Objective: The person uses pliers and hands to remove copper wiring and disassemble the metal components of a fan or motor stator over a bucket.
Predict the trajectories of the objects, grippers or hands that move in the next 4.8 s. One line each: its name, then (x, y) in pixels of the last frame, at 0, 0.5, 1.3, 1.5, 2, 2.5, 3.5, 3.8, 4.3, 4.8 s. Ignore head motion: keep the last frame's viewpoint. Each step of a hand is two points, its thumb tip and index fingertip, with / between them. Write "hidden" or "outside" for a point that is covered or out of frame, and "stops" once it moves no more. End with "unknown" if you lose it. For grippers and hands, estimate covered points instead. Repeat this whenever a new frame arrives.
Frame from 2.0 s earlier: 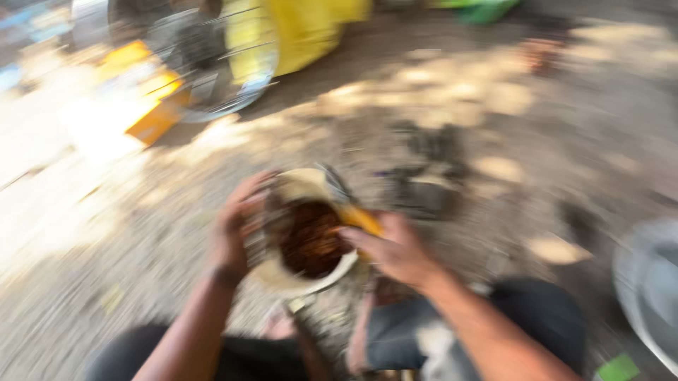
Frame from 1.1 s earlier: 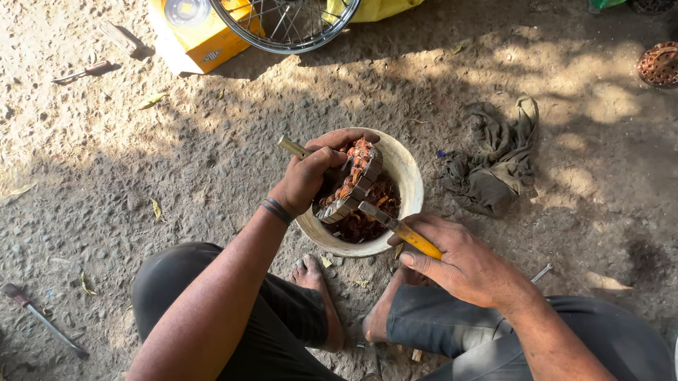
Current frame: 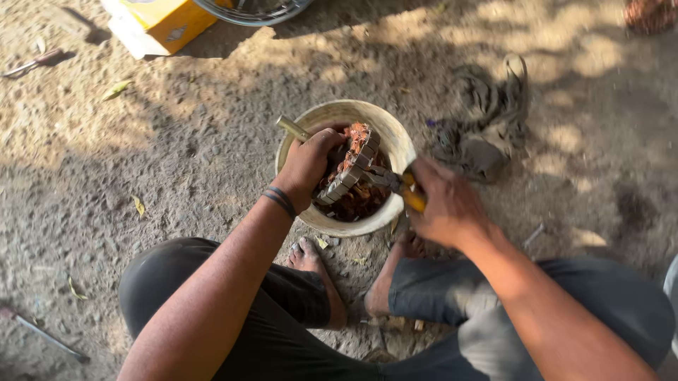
round motor stator with copper windings and shaft: (347, 164) (392, 226) (350, 142) (317, 143) (305, 132) (330, 149) (335, 154) (337, 150) (341, 172) (346, 161)
yellow-handled pliers: (402, 186) (362, 281) (389, 178) (426, 133) (393, 170) (394, 179) (381, 208) (390, 166) (387, 238) (384, 216)
small clump of copper wire: hidden (362, 217) (369, 142) (401, 84) (343, 155) hidden hidden hidden hidden hidden
left hand: (340, 135)/(356, 130) (389, 202)/(403, 187) (312, 117)/(324, 115) (290, 125)/(299, 123) (276, 104)/(294, 90) (307, 118)/(326, 114) (323, 123)/(335, 113) (322, 115)/(312, 114) (333, 128)/(356, 120) (329, 128)/(356, 121)
right hand: (409, 207)/(413, 177) (393, 345)/(372, 340) (388, 188)/(395, 175) (413, 156)/(433, 144) (406, 191)/(412, 182) (402, 207)/(397, 191) (381, 226)/(387, 204) (412, 174)/(417, 161) (389, 279)/(380, 258) (393, 256)/(381, 249)

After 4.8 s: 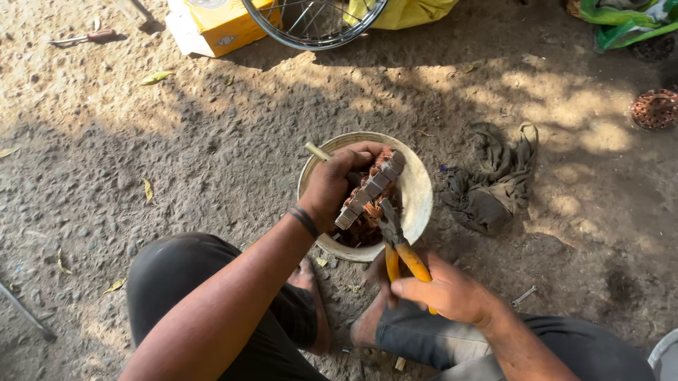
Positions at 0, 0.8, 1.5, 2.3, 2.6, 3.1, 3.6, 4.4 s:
round motor stator with copper windings and shaft: (370, 188) (377, 197) (381, 218) (357, 204) (343, 155) (347, 167) (355, 172) (362, 189)
yellow-handled pliers: (398, 247) (406, 223) (418, 258) (369, 284) (409, 230) (415, 221) (407, 218) (396, 236)
left hand: (362, 155)/(387, 154) (364, 171)/(378, 167) (387, 189)/(402, 196) (366, 171)/(384, 172) (327, 136)/(355, 139) (336, 139)/(367, 128) (346, 144)/(376, 135) (363, 162)/(389, 154)
right hand: (401, 286)/(389, 278) (394, 255)/(395, 247) (418, 309)/(404, 295) (387, 327)/(361, 308) (400, 282)/(372, 253) (404, 257)/(412, 238) (405, 252)/(397, 231) (383, 265)/(386, 262)

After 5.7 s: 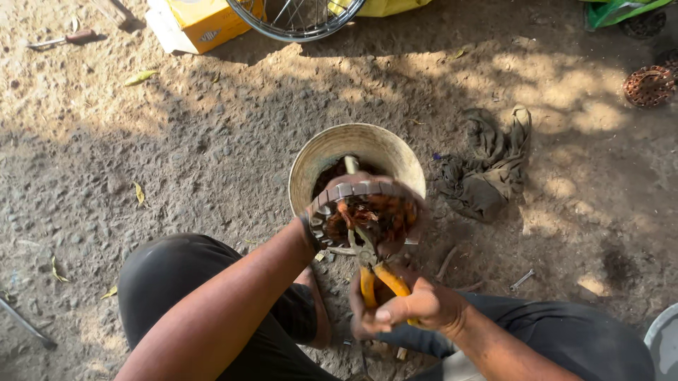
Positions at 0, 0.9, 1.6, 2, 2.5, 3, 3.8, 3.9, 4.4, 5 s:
round motor stator with copper windings and shaft: (363, 215) (343, 174) (347, 184) (358, 179) (364, 177) (358, 222) (334, 165) (327, 161) (340, 179) (307, 146)
yellow-handled pliers: (374, 271) (399, 226) (400, 230) (399, 209) (409, 189) (378, 269) (419, 203) (412, 198) (403, 216) (381, 217)
curved strand of copper wire: hidden hidden hidden hidden hidden (358, 208) (390, 157) (387, 150) hidden hidden
left hand: (365, 179)/(385, 179) (332, 145)/(364, 133) (351, 159)/(377, 144) (359, 150)/(381, 143) (341, 155)/(355, 134) (362, 189)/(389, 191) (312, 140)/(336, 127) (310, 142)/(332, 128) (331, 150)/(355, 139) (293, 130)/(310, 120)
right hand: (389, 313)/(365, 306) (410, 268)/(396, 260) (403, 263)/(388, 237) (385, 223)/(391, 214) (402, 220)/(412, 194) (402, 311)/(367, 316) (416, 222)/(431, 206) (411, 224)/(431, 210) (404, 256)/(392, 246) (379, 241)/(394, 251)

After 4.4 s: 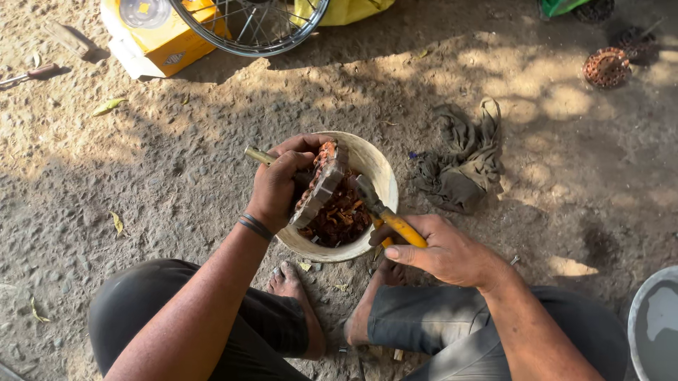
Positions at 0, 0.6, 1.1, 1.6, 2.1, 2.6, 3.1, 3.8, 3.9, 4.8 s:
round motor stator with copper windings and shaft: (319, 184) (285, 155) (301, 173) (318, 186) (318, 180) (300, 157) (304, 166) (307, 193) (308, 192) (312, 183)
yellow-handled pliers: (385, 215) (364, 218) (387, 208) (384, 217) (385, 211) (401, 221) (404, 216) (370, 225) (369, 227) (372, 203)
left hand: (306, 157)/(329, 143) (269, 140)/(285, 128) (287, 150)/(313, 138) (306, 160)/(331, 149) (295, 152)/(316, 137) (273, 134)/(294, 124) (283, 138)/(308, 126) (301, 168)/(337, 152) (301, 170)/(338, 154) (293, 152)/(308, 146)
right hand: (388, 254)/(377, 245) (364, 242)/(381, 250) (391, 243)/(399, 236) (389, 250)/(386, 239) (385, 244)/(401, 255) (434, 245)/(427, 235) (420, 245)/(410, 215) (388, 254)/(364, 252) (385, 258)/(361, 245) (371, 225)/(386, 205)

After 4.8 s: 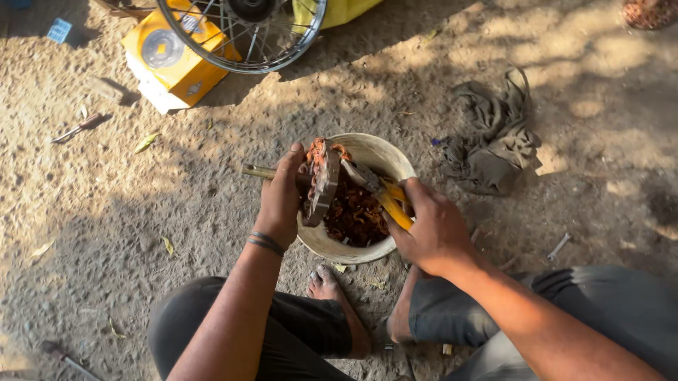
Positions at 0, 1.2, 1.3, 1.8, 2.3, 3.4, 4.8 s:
round motor stator with copper windings and shaft: (319, 182) (311, 191) (311, 189) (307, 199) (318, 207) (336, 182) (318, 204)
yellow-handled pliers: (383, 194) (380, 215) (376, 211) (377, 225) (373, 236) (386, 202) (384, 233)
left hand: (292, 155)/(309, 145) (294, 154)/(332, 137) (295, 154)/(333, 137) (306, 168)/(338, 152) (316, 176)/(351, 161) (310, 154)/(319, 134) (316, 172)/(342, 156)
right hand: (385, 217)/(398, 193) (394, 244)/(395, 242) (392, 243)/(390, 241) (390, 251)/(379, 238) (387, 272)/(371, 262) (378, 223)/(386, 218) (386, 266)/(383, 249)

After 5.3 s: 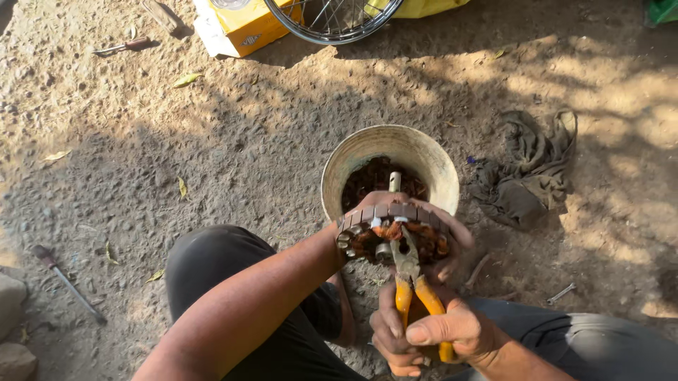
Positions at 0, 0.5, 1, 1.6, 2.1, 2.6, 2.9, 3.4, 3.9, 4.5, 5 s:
round motor stator with copper windings and shaft: (393, 234) (393, 196) (388, 244) (372, 176) (397, 194) (377, 193) (374, 212) (369, 177) (385, 190) (379, 191) (382, 195)
yellow-handled pliers: (412, 284) (423, 216) (421, 301) (452, 192) (441, 190) (443, 221) (442, 246) (464, 218) (462, 226) (461, 236) (438, 238)
thick tuft of copper wire: (390, 231) (385, 239) (379, 248) (378, 138) (409, 153) (433, 165) (421, 179) (427, 196) (425, 213) hidden hidden
left hand: (407, 208)/(418, 208) (365, 159)/(382, 157) (420, 200)/(445, 235) (363, 153)/(396, 158) (377, 167)/(413, 173) (384, 162)/(407, 167) (386, 196)/(404, 182) (367, 143)/(396, 141) (389, 153)/(401, 153) (377, 140)/(409, 150) (384, 154)/(418, 162)
right hand: (417, 324)/(403, 323) (415, 224)/(422, 218) (436, 332)/(402, 337) (443, 235)/(442, 206) (434, 224)/(445, 193) (461, 253)/(452, 265) (470, 269)/(453, 278) (480, 249)/(480, 226) (494, 256)/(483, 237) (470, 274)/(458, 255) (458, 273)/(435, 250)

